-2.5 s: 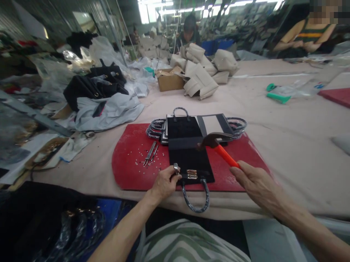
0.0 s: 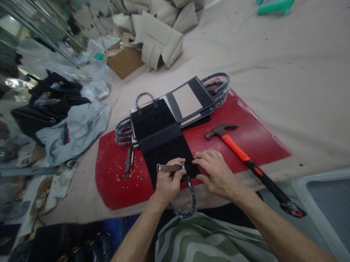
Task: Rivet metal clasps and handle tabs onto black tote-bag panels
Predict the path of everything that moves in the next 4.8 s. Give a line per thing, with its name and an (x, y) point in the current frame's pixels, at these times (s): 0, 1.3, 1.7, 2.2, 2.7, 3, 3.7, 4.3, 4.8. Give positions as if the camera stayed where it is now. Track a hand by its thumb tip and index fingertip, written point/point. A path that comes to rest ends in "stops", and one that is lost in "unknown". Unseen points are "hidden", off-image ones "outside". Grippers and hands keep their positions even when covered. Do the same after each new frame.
claw hammer with orange and black handle: (248, 161) (251, 175) (269, 197) (267, 177) (247, 156) stops
flat metal pronged punch: (170, 167) (186, 159) (188, 158) (190, 158) (186, 161) (168, 156) (136, 164) stops
left hand: (183, 169)/(183, 167) (188, 169)/(190, 165) (188, 170)/(191, 167) (189, 170)/(191, 167) (188, 170)/(190, 167) (177, 163)/(179, 162) (137, 175)/(137, 176) (157, 185)/(164, 184) (153, 189)/(162, 187)
right hand: (199, 173)/(193, 165) (238, 176)/(242, 176) (260, 218)/(274, 218) (247, 194)/(264, 198) (213, 166)/(208, 157) (199, 173)/(190, 164) (198, 172)/(191, 163) (191, 171)/(186, 172) (187, 172)/(183, 174)

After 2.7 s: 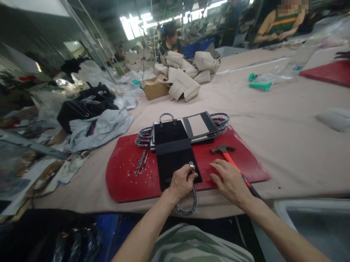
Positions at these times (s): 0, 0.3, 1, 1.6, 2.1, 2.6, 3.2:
flat metal pronged punch: (192, 168) (179, 161) (149, 164) stops
left hand: (194, 174)/(196, 172) (188, 166)/(189, 166) (151, 171)/(149, 173) (166, 183)/(171, 184) (162, 185)/(170, 185) stops
right hand: (214, 173)/(211, 167) (201, 180)/(196, 171) (201, 179)/(196, 170) (195, 177)/(191, 177) (192, 177)/(189, 178) (197, 178)/(194, 185) (189, 183)/(185, 179)

